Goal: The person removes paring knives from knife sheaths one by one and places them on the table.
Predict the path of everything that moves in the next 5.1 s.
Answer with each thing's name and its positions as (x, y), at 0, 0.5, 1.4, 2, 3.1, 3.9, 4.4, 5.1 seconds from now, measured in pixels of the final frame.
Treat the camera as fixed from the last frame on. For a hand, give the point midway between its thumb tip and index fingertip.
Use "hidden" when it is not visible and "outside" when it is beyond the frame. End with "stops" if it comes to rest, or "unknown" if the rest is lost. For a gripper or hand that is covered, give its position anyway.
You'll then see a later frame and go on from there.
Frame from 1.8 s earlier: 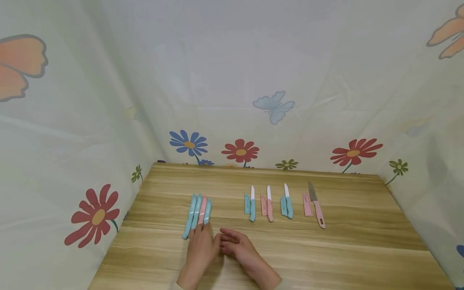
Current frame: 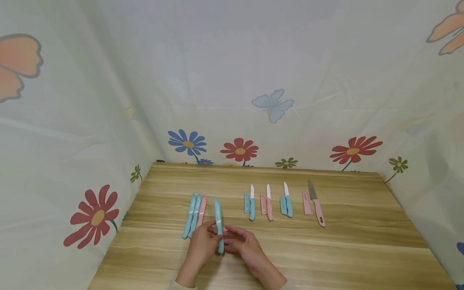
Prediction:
light blue paring knife: (220, 234) (229, 236) (241, 242) (251, 245) (261, 249) stops
light blue knife sheath: (218, 209) (227, 212) (241, 218) (252, 220) (261, 223) stops
left hand: (224, 225) (233, 231) (246, 237) (256, 241) (264, 245) (264, 245) (264, 245) (259, 233)
right hand: (231, 231) (236, 232) (245, 235) (254, 237) (264, 241) stops

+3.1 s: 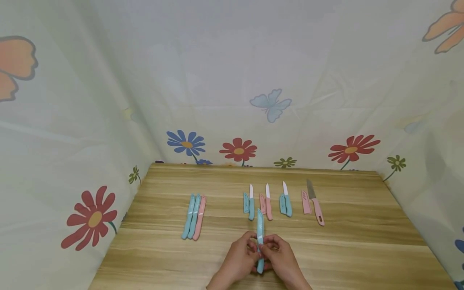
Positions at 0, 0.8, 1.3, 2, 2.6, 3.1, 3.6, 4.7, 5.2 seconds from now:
light blue paring knife: (260, 249) (260, 249) (260, 251) (260, 252) (259, 252) (259, 253) (259, 254) (257, 257) (256, 260)
left hand: (264, 244) (264, 245) (263, 245) (259, 232) (262, 222) stops
right hand: (263, 240) (263, 240) (262, 242) (262, 242) (262, 243) (261, 244) (261, 245) (259, 249) (258, 252)

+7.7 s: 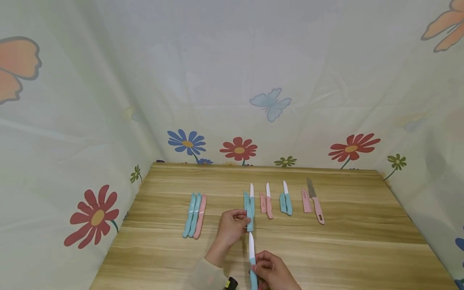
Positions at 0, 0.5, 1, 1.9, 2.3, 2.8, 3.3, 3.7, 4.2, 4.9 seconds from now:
light blue paring knife: (252, 266) (252, 266) (252, 265) (252, 266) (252, 266) (254, 257) (248, 236) (240, 216) (234, 205) (231, 200)
light blue knife sheath: (250, 218) (242, 215) (233, 212) (226, 204) stops
left hand: (253, 214) (244, 210) (236, 207) (229, 200) (229, 200) (229, 199) (227, 206) stops
right hand: (254, 261) (254, 261) (254, 262) (254, 262) (254, 263) (254, 252) (250, 231) (243, 215) (238, 204) (235, 199)

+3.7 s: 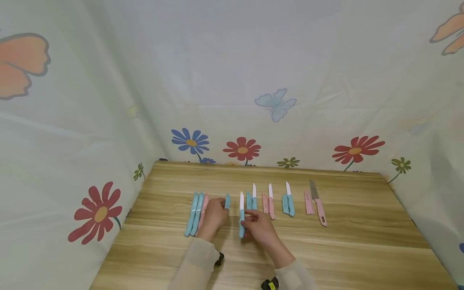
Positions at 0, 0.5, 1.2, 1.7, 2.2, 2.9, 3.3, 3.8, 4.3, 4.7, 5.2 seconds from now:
light blue paring knife: (242, 216) (236, 205) (234, 200) stops
left hand: (228, 207) (231, 204) (230, 204) (230, 205) (230, 205) (229, 201) (225, 204) (215, 208) (213, 212) stops
right hand: (246, 215) (240, 204) (237, 199) (236, 199) (236, 200) (236, 203) (230, 207) (222, 214) (216, 218) stops

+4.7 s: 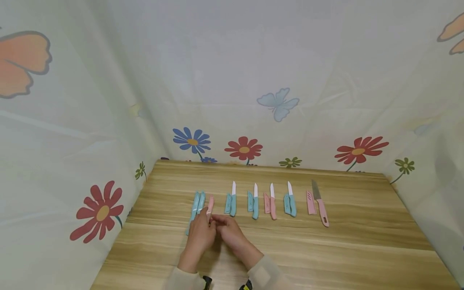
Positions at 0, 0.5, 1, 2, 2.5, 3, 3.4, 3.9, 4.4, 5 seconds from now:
pink paring knife: (208, 217) (209, 217) (211, 217) (229, 228) (241, 233) (249, 238) (254, 241) (259, 245) (262, 249) (262, 250)
pink knife sheath: (210, 204) (211, 204) (211, 203) (230, 207) (240, 210) (249, 214) (254, 217) (259, 220) (262, 224) (262, 224)
left hand: (215, 212) (213, 211) (213, 211) (233, 218) (244, 224) (253, 229) (258, 231) (263, 235) (265, 239) (266, 242)
right hand: (217, 219) (217, 219) (220, 220) (235, 220) (245, 225) (254, 230) (258, 232) (263, 236) (265, 239) (266, 241)

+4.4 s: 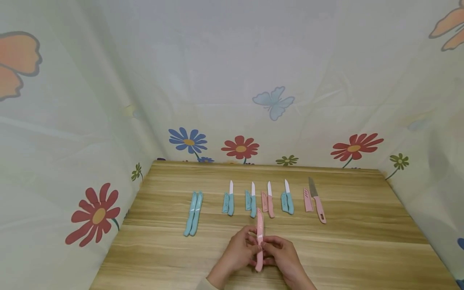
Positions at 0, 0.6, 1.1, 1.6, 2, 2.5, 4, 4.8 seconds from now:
pink paring knife: (260, 247) (260, 249) (260, 249) (261, 250) (261, 251) (260, 253) (256, 259) (255, 261)
left hand: (263, 237) (264, 240) (264, 241) (265, 241) (265, 242) (262, 232) (259, 225) (258, 225)
right hand: (263, 238) (264, 239) (264, 240) (266, 240) (265, 240) (263, 242) (257, 249) (257, 252)

